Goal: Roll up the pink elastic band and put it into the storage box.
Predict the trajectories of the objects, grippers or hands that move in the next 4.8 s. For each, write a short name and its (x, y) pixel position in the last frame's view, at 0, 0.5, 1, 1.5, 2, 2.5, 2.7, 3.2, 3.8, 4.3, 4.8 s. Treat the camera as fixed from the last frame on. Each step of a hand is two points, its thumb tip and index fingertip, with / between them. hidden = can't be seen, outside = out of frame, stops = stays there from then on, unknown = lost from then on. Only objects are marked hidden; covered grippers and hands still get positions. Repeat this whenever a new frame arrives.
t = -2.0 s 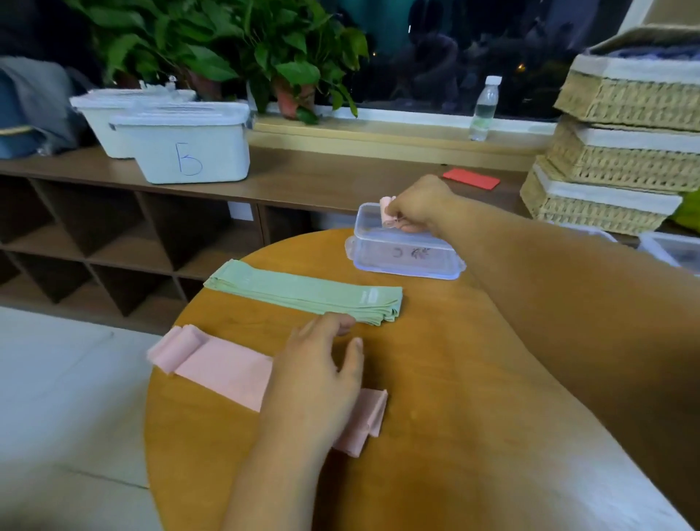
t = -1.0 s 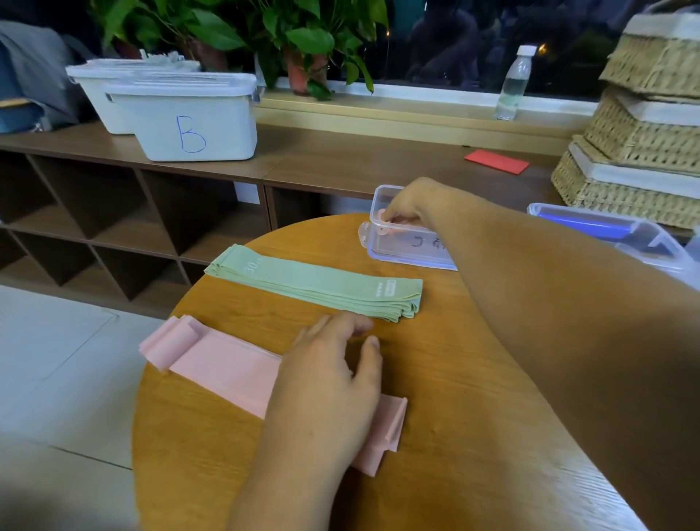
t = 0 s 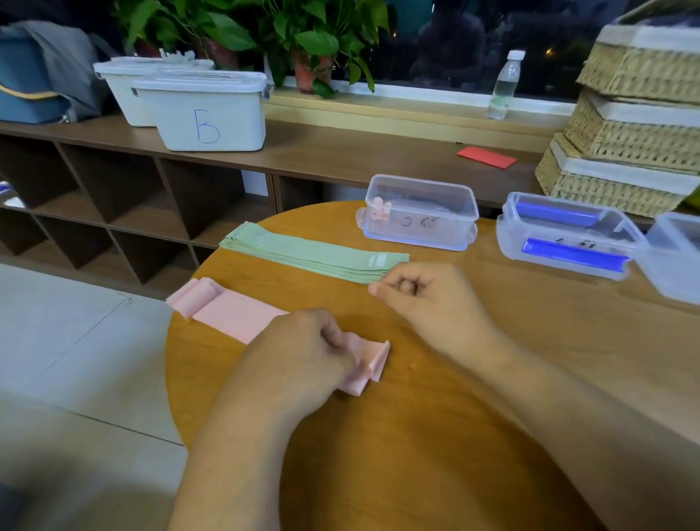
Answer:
pink elastic band: (262, 322) (254, 322) (535, 308) (620, 371) (645, 368) (619, 380) (623, 391) (621, 402) (606, 393) stops
left hand: (354, 349)/(340, 349) (366, 307)/(366, 318) (506, 323)/(484, 278) (555, 386)/(536, 346) (659, 472)/(645, 447) (641, 484)/(643, 491) (646, 505)/(648, 511) (629, 527)/(643, 493) (616, 498)/(630, 497) (610, 511)/(624, 510) (629, 499)/(620, 489)
right hand: (373, 286)/(383, 301) (383, 343)/(376, 323) (578, 295)/(554, 287) (666, 313)/(650, 293) (644, 305)/(646, 279) (599, 333)/(583, 297) (621, 356)/(603, 332) (665, 511)/(647, 468) (647, 504)/(641, 496) (645, 527)/(643, 519) (650, 511)/(620, 492)

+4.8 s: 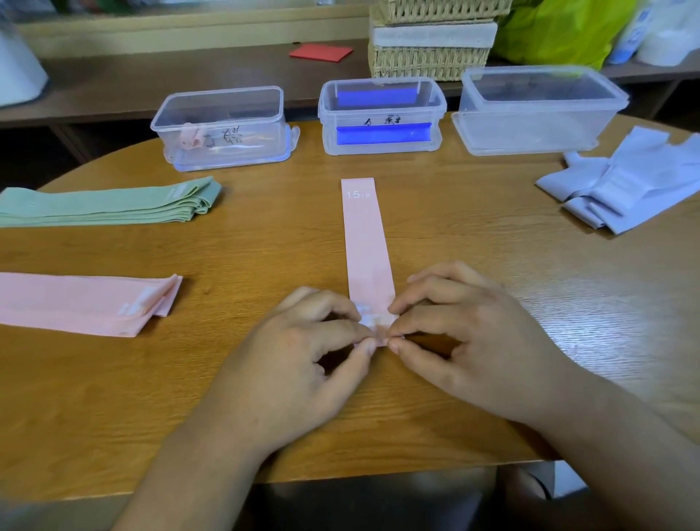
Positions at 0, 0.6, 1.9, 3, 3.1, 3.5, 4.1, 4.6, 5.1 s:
pink elastic band: (367, 257) (368, 258) (366, 240) (370, 250) (371, 258) (372, 260) (372, 259) (371, 250) (371, 245)
left hand: (371, 341)/(380, 335) (349, 327)/(371, 305) (351, 328)/(369, 284) (345, 310)/(356, 259) (344, 314)/(361, 283) (349, 317)/(365, 281) (349, 317)/(367, 290) (354, 319)/(374, 274) (344, 320)/(356, 243)
right hand: (395, 345)/(383, 337) (402, 344)/(379, 339) (433, 314)/(386, 284) (395, 300)/(378, 289) (395, 310)/(380, 301) (401, 306)/(381, 297) (403, 303)/(398, 299) (413, 306)/(395, 270) (396, 287)/(385, 270)

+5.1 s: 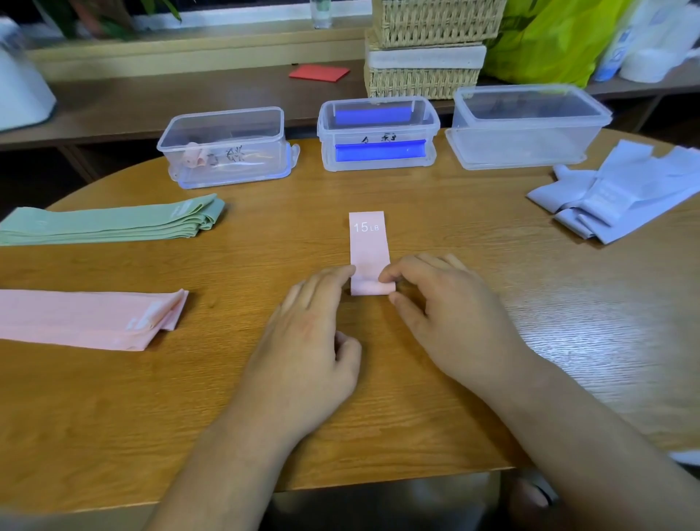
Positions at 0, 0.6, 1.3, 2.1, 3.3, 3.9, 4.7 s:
pink elastic band: (370, 257) (383, 279) (383, 270) (385, 289) (384, 276) (379, 264) (365, 275)
left hand: (345, 330)/(355, 256) (343, 335)/(372, 307) (354, 328)/(365, 275) (360, 326)/(369, 267) (355, 332)/(378, 278) (349, 330)/(379, 271) (334, 292)/(338, 248)
right hand: (395, 298)/(384, 282) (399, 323)/(391, 306) (402, 304)/(390, 288) (411, 306)/(394, 296) (434, 319)/(391, 293) (427, 321)/(386, 278) (379, 266)/(367, 260)

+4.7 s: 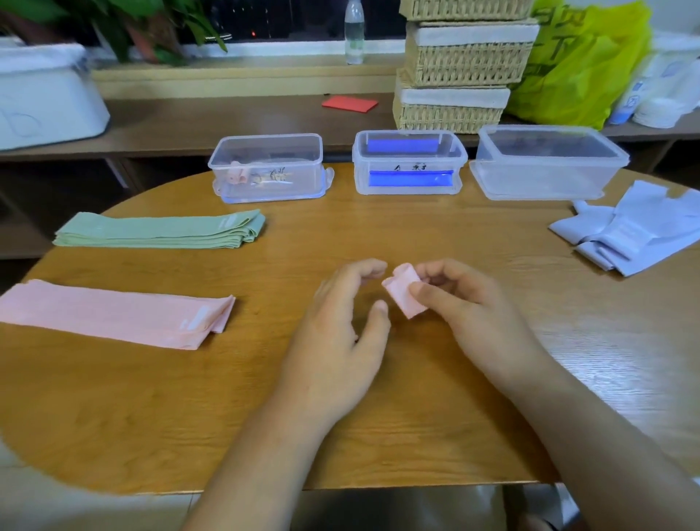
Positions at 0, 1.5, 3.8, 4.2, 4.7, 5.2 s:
pink elastic band: (405, 291) (393, 316) (254, 170) stops
pink elastic band: (115, 313) (115, 313) (115, 313) (121, 311) (226, 300) (332, 313)
left hand: (379, 305)/(385, 265) (398, 344)/(389, 292) (209, 269)/(205, 258) (210, 281)/(196, 312) (325, 263)/(312, 272) (318, 282)/(312, 308)
right hand: (419, 284)/(407, 278) (393, 320)/(390, 315) (255, 158)/(266, 157) (235, 155)/(248, 161) (361, 251)/(341, 258) (435, 326)/(399, 310)

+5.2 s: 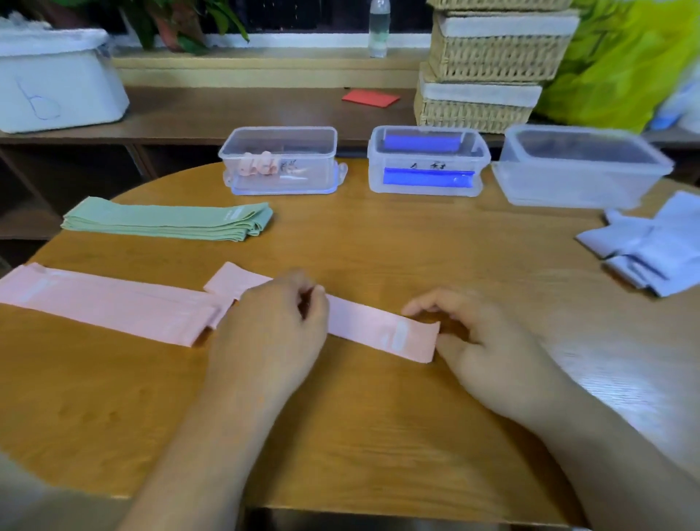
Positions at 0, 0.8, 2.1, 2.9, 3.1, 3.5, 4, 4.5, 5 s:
pink elastic band: (334, 316) (337, 312) (404, 282) (406, 284) (406, 282) (407, 289) stops
left hand: (319, 284)/(311, 311) (311, 290)/(294, 331) (387, 342)/(397, 303) (404, 383)/(414, 355) (399, 368)/(406, 361) (412, 384)/(420, 377) (414, 382)/(420, 379) (413, 379)/(420, 374) (415, 385)/(420, 380)
right hand: (442, 340)/(404, 319) (443, 359)/(423, 356) (457, 346)/(425, 305) (470, 352)/(431, 316) (455, 363)/(425, 338) (457, 388)/(437, 382) (446, 392)/(440, 383) stops

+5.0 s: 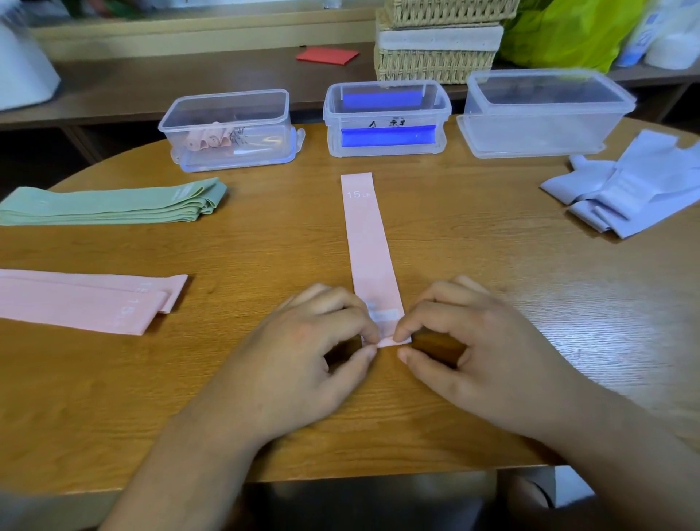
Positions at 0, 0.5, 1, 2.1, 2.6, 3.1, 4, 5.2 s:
left hand: (375, 349)/(381, 343) (374, 350)/(380, 344) (375, 341)/(377, 327) (368, 328)/(387, 287) (352, 319)/(377, 291) (350, 324)/(379, 301) (361, 342)/(382, 320) (375, 353)/(387, 339)
right hand: (406, 355)/(396, 344) (405, 352)/(398, 345) (405, 341)/(386, 325) (410, 335)/(391, 320) (405, 334)/(393, 328) (405, 353)/(398, 335) (404, 346)/(398, 341) (408, 349)/(400, 340)

